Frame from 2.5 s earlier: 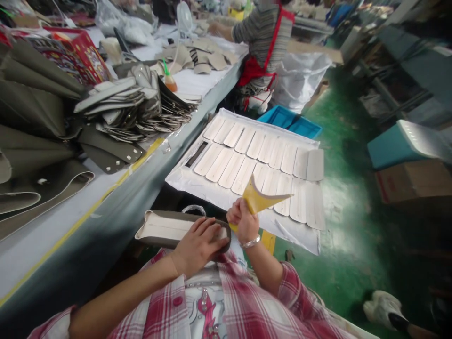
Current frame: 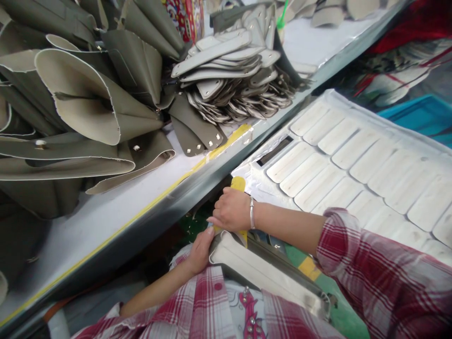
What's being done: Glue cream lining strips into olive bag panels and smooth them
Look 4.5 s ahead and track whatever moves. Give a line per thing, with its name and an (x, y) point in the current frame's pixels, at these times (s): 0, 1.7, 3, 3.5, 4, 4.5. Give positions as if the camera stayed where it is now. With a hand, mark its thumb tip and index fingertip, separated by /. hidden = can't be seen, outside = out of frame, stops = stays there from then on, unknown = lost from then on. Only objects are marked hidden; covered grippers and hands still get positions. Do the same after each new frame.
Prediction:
yellow plastic scraper: (240, 209) (246, 225) hidden (218, 332) (214, 312) (209, 292)
olive bag body with cream bottom strip: (268, 277) (268, 277) hidden (267, 310) (264, 292) (279, 291)
left hand: (211, 229)/(216, 232) (215, 239)/(214, 233) unknown
right hand: (207, 221)/(220, 217) (214, 222)/(227, 223) unknown

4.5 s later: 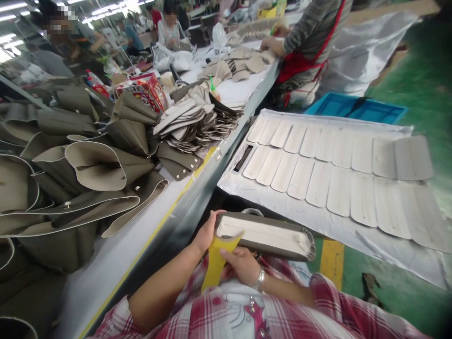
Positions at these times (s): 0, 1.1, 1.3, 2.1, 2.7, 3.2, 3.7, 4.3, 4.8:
yellow plastic scraper: (218, 258) (221, 263) (224, 264) (371, 313) (333, 298) (321, 277) (401, 302) (372, 258) (315, 230)
olive bag body with cream bottom strip: (265, 236) (262, 239) (264, 239) (264, 246) (264, 244) (259, 237) (260, 242) (257, 240) (250, 237)
left hand: (213, 211)/(226, 212) (240, 227)/(235, 220) (240, 224)/(234, 220) (219, 226)/(224, 217) (289, 273)/(284, 230) (307, 287)/(307, 230) (301, 279)/(300, 233) (299, 266)/(299, 231) (293, 253)/(297, 231)
right hand: (219, 250)/(220, 261) (222, 250)/(221, 254) (224, 245)/(221, 249) (376, 290)/(352, 282) (321, 279)/(319, 300) (309, 264)/(311, 286) (375, 296)/(362, 300) (350, 247)/(331, 245) (302, 231)/(297, 229)

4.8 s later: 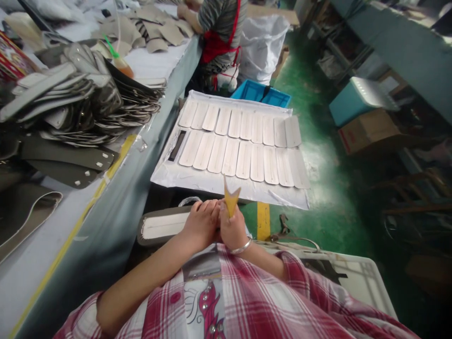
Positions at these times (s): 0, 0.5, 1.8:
yellow plastic scraper: (231, 201) (273, 210) (259, 204)
left hand: (220, 226)/(222, 206) (227, 236)/(221, 205) (234, 238)/(227, 207)
right hand: (221, 205)/(219, 204) (253, 207)/(249, 208) (247, 208)/(247, 203)

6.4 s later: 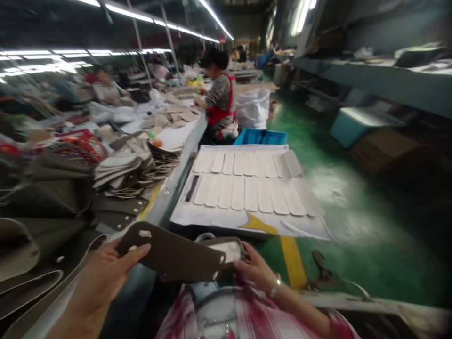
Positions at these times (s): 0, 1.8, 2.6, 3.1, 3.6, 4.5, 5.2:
olive oblong panel with metal studs: (172, 254) (204, 256) (204, 256) (198, 257) (198, 257) (201, 256) (202, 256)
left hand: (149, 245)/(147, 232) (179, 265)/(171, 270) (163, 258)/(159, 273) (161, 259)/(156, 273) (162, 263)/(155, 274) (238, 262)/(235, 237) (243, 265)/(235, 238)
right hand: (239, 267)/(240, 248) (243, 249)/(252, 260) (233, 249)/(246, 262) (226, 251)/(240, 263) (231, 251)/(243, 263) (242, 252)/(249, 260) (242, 252)/(249, 259)

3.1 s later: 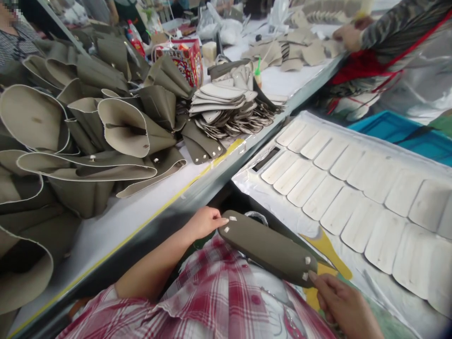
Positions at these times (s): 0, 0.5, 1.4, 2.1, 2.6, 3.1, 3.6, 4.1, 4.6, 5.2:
olive oblong panel with metal studs: (268, 248) (265, 245) (268, 246) (270, 247) (265, 246) (273, 248) (266, 239) (263, 239) (260, 238) (259, 236)
left hand: (228, 220)/(219, 227) (227, 222)/(216, 225) (309, 285)/(319, 258) (316, 294)/(316, 257) (302, 287)/(321, 263) (249, 226)/(243, 214) (226, 217)/(219, 224) (224, 218)/(218, 220) (230, 208)/(234, 210) (227, 211)/(233, 210)
right hand: (309, 271)/(321, 297) (310, 271)/(318, 293) (322, 281)/(331, 300) (321, 280)/(331, 298) (324, 270)/(323, 267) (318, 260)/(316, 242) (232, 239)/(237, 212) (228, 237)/(228, 212) stops

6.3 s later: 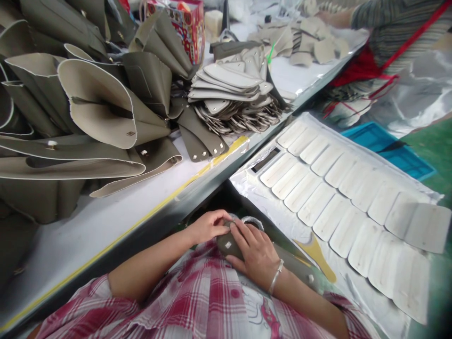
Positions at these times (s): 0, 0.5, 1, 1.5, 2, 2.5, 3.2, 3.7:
olive oblong panel with metal studs: (268, 258) (269, 259) (266, 254) (267, 255) (269, 255) (269, 256) (268, 258) (279, 272)
left hand: (231, 230)/(233, 225) (228, 225)/(232, 222) (230, 222)/(232, 220) (229, 227)/(233, 221) (233, 222)/(234, 220) (230, 225)/(236, 221) (239, 214)/(247, 206) (270, 258)/(275, 229)
right hand: (229, 255)/(231, 226) (231, 254)/(231, 228) (229, 254)/(230, 228) (229, 253)/(231, 227) (230, 252)/(232, 228) (230, 254)/(232, 228) (226, 250)/(229, 227) (284, 253)/(283, 230)

